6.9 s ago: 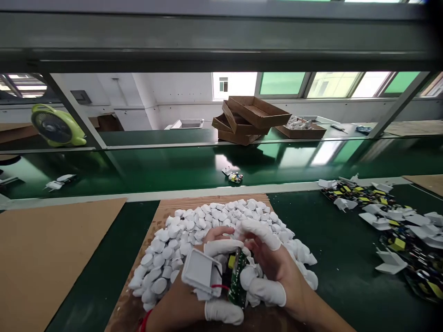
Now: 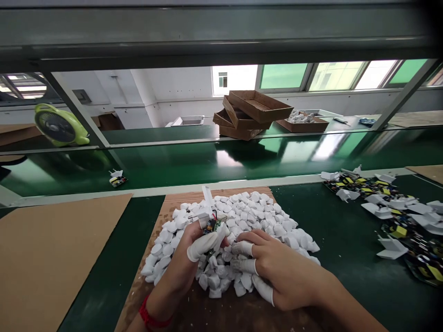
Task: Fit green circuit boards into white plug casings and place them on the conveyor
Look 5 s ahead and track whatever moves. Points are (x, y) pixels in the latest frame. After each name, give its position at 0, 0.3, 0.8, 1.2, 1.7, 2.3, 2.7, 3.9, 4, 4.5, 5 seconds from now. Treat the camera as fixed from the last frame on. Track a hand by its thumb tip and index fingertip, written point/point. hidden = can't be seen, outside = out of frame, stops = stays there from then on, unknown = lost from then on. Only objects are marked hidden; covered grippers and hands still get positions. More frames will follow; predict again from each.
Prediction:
green circuit board with white plug: (213, 219) (211, 217) (212, 215) (213, 218) (216, 223) (221, 229) (246, 281) (246, 286) (243, 288) (246, 283) (255, 277)
small white pad: hidden hidden hidden hidden hidden hidden (263, 277) (269, 293) (268, 299) (272, 287) (266, 287)
left hand: (219, 231)/(223, 231) (218, 230)/(222, 230) (223, 229)/(221, 226) (222, 230)/(219, 226) (233, 239)/(225, 235) (237, 259)/(229, 229) (244, 325)/(240, 223) (260, 327)/(248, 238) outside/(247, 235) outside/(251, 238) (248, 312)/(239, 227)
right hand: (258, 286)/(248, 284) (254, 275)/(247, 280) (226, 311)/(227, 305) (217, 301)/(221, 307) (220, 296)/(227, 302) (251, 246)/(239, 238) (265, 269)/(259, 258) (270, 310)/(229, 282) (275, 303)/(238, 288) (281, 310)/(248, 295) (279, 284)/(240, 262)

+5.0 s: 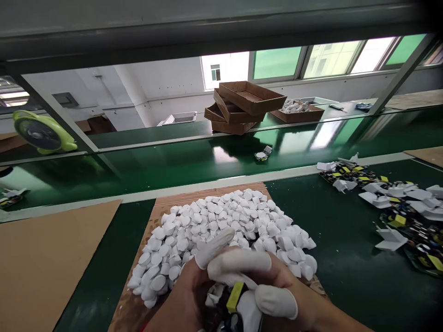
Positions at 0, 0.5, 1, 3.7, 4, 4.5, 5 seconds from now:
green circuit board with white plug: (228, 309) (234, 290) (161, 212) (93, 194) stops
green circuit board with white plug: hidden hidden hidden (354, 143) (170, 193) (179, 218) (192, 220)
small white pad: (249, 309) (236, 278) hidden hidden hidden hidden hidden
left hand: outside/(228, 232) outside/(210, 224) (140, 219)/(165, 192) (327, 134)/(345, 123) (170, 189)/(180, 176) (177, 207)/(189, 198) (189, 208)/(198, 204)
right hand: (263, 305)/(222, 278) (238, 270)/(232, 265) (235, 252)/(219, 235) (226, 270)/(225, 264) (227, 272)/(227, 266) (246, 298)/(249, 293) (249, 286)/(245, 298)

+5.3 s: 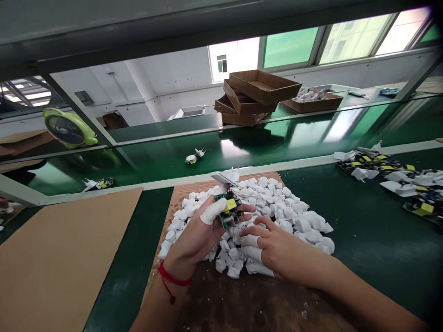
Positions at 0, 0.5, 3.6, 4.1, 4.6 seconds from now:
green circuit board with white plug: (228, 205) (205, 202) (261, 249) (258, 243) (259, 232)
small white pad: hidden hidden (283, 249) (278, 246) (273, 229)
left hand: (228, 195)/(238, 194) (202, 191)/(209, 192) (277, 292)/(278, 217) (275, 287)/(276, 215) (279, 242)/(272, 205)
right hand: (257, 252)/(268, 269) (250, 248)/(260, 256) (283, 252)/(256, 227) (281, 227)/(249, 220) (282, 231)/(248, 194)

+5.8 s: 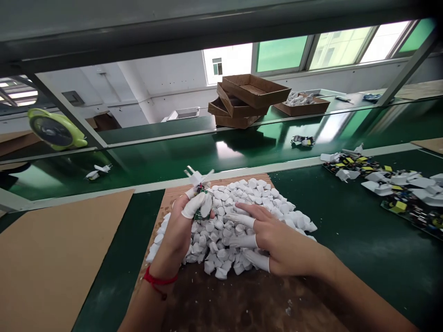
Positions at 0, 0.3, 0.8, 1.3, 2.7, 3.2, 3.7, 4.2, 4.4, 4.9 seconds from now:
green circuit board with white plug: (201, 197) (199, 196) (207, 199) (248, 249) (257, 262) (258, 260) (254, 259) (253, 251) stops
small white pad: hidden hidden hidden hidden (268, 254) (268, 245) (263, 244) (259, 244) (259, 241) (259, 234)
left hand: (209, 192)/(208, 201) (199, 186)/(207, 191) (204, 187)/(216, 193) (252, 277)/(250, 203) (264, 316)/(260, 202) (270, 314)/(266, 208) (249, 310)/(245, 197) (249, 291)/(247, 196) (248, 282)/(246, 193) (248, 277)/(249, 193)
right hand: (249, 254)/(234, 256) (246, 263)/(241, 261) (263, 257)/(244, 258) (255, 209)/(248, 202) (274, 257)/(256, 250) (270, 260)/(247, 241) unknown

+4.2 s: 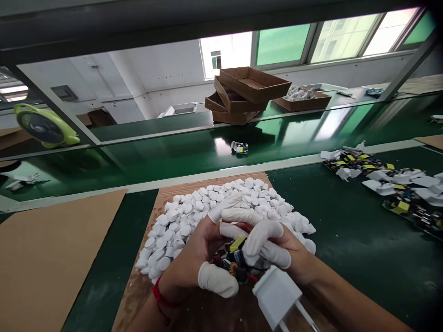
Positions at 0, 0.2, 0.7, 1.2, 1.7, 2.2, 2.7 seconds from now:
green circuit board with white plug: (246, 263) (244, 261) (245, 260) (245, 273) (248, 280) (245, 272) (244, 273)
small white pad: (252, 255) (252, 253) (252, 245) (256, 266) (261, 270) (252, 260) (253, 260)
left hand: (239, 314)/(241, 199) (238, 305)/(240, 195) (238, 298)/(244, 196) outside/(245, 214) outside/(260, 226) (241, 322)/(254, 225) (233, 325)/(240, 201)
right hand: (259, 250)/(251, 251) (259, 247)/(246, 264) (265, 261)/(241, 237) (264, 269)/(244, 262) (275, 269)/(239, 260) (258, 266)/(231, 239) (265, 259)/(228, 242)

